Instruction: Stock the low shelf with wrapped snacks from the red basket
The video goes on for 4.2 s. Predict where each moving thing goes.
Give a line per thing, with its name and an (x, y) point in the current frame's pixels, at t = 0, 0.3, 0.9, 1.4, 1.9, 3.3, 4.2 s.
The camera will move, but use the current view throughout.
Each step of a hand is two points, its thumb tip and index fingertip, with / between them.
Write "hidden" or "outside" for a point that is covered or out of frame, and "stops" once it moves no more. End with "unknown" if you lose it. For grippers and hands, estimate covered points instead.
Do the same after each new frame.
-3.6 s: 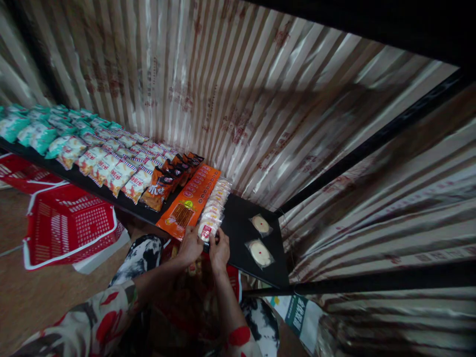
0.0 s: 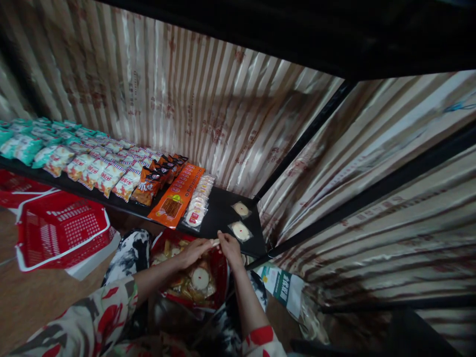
round white wrapped cake with red label: (214, 243) (216, 239) (226, 217) (226, 199) (227, 192) (223, 182) (222, 182)
left hand: (212, 241)/(215, 248) (215, 228)/(220, 245) (226, 221)/(223, 216) (223, 198)/(225, 199) (221, 191)/(220, 187) (224, 199)/(223, 189) (224, 197)/(223, 190)
right hand: (219, 231)/(218, 242) (219, 221)/(219, 232) (227, 207)/(224, 216) (229, 200)/(226, 199) (229, 197)/(227, 199) (224, 189)/(224, 189) (225, 191)/(225, 190)

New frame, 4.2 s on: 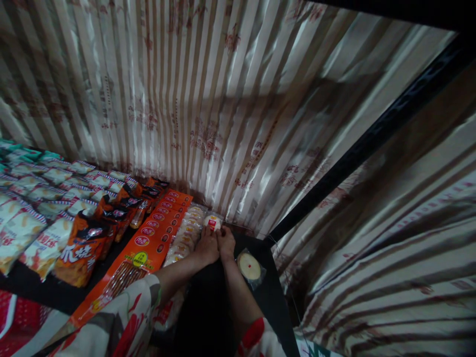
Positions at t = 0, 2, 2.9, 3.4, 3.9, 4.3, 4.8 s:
round white wrapped cake with red label: hidden (232, 329) outside (213, 350) (214, 311) (216, 282) (220, 246)
right hand: (219, 231)/(220, 227) outside/(235, 327) outside outside/(230, 328) (226, 328)/(227, 299) (220, 290)/(219, 276) (223, 251)/(229, 247)

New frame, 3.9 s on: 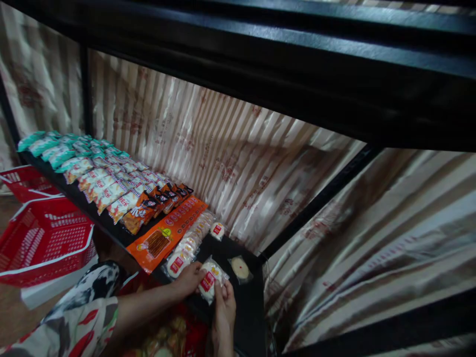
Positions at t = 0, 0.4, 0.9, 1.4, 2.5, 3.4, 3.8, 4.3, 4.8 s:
round white wrapped cake with red label: (210, 280) (217, 262) (223, 244) (221, 236) (219, 233) stops
round white wrapped cake with red label: (240, 268) (240, 268) (240, 268) (240, 268) (240, 268) (240, 268) (240, 268) (245, 273) (228, 280)
left hand: (210, 273)/(206, 277) (211, 261)/(211, 263) (218, 250)/(216, 239) (219, 245)/(217, 239) (219, 243)/(221, 241) (221, 244)/(224, 242) (222, 244)/(222, 241) (230, 264)/(231, 267) (219, 292)/(227, 281)
right hand: (218, 284)/(221, 277) (219, 262)/(219, 259) (225, 245)/(229, 246) (224, 241)/(226, 238) (222, 242)/(220, 242) (223, 244)/(221, 239) (224, 245)/(221, 239) (233, 265)/(233, 259) (222, 289)/(222, 273)

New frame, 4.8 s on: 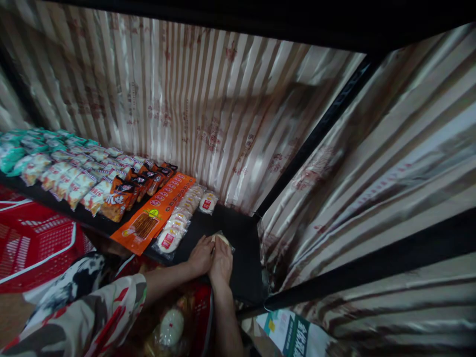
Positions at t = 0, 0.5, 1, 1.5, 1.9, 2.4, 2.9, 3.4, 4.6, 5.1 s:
round white wrapped cake with red label: (222, 241) (207, 249) (207, 252) (207, 247) (209, 236) (210, 236) (212, 234) (215, 226) (208, 218) (207, 212)
left hand: (213, 254)/(220, 242) (206, 274)/(210, 255) (200, 256)/(206, 256) (200, 236)/(205, 239) (202, 227)/(207, 229) (204, 226)/(206, 229) (205, 230)/(205, 220) (211, 232)/(211, 231) (205, 233)/(207, 221) (207, 229)/(207, 218)
right hand: (216, 251)/(216, 237) (215, 249)/(212, 240) (212, 248)/(209, 242) (202, 255)/(205, 239) (212, 240)/(210, 235) (214, 230)/(216, 227) (221, 227)/(222, 229) (223, 225)/(224, 227) (213, 222)/(217, 219) (210, 219)/(218, 208)

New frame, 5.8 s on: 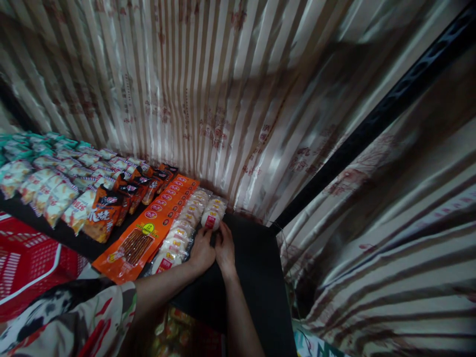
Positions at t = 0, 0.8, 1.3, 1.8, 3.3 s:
left hand: (211, 245)/(213, 230) (211, 241)/(215, 227) (209, 248)/(217, 239) (209, 268)/(220, 261) outside
right hand: (220, 235)/(218, 222) (218, 235)/(215, 222) (221, 238)/(217, 227) (226, 255)/(223, 244) (181, 343)/(178, 344)

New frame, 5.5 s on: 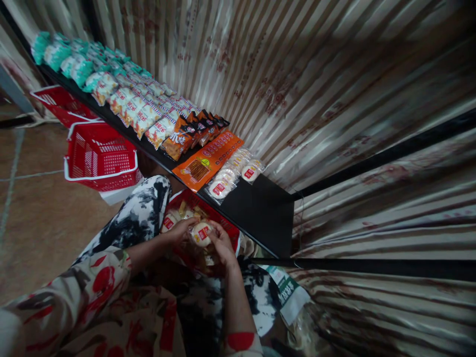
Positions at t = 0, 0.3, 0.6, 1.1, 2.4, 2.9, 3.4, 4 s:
round white wrapped cake with red label: (202, 234) (210, 233) (222, 224) (231, 218) (251, 183) (250, 178) stops
left hand: (199, 218)/(203, 224) (203, 220)/(210, 224) (215, 230)/(215, 229) (228, 214)/(225, 214) (258, 195)/(258, 190) (253, 193)/(256, 187) (254, 189)/(257, 187) (254, 193)/(257, 192)
right hand: (207, 232)/(208, 222) (218, 236)/(219, 220) (227, 229)/(231, 220) (242, 224)/(239, 221) (256, 188)/(254, 188) (255, 184)/(254, 183) (254, 187)/(255, 183) (255, 189)/(256, 185)

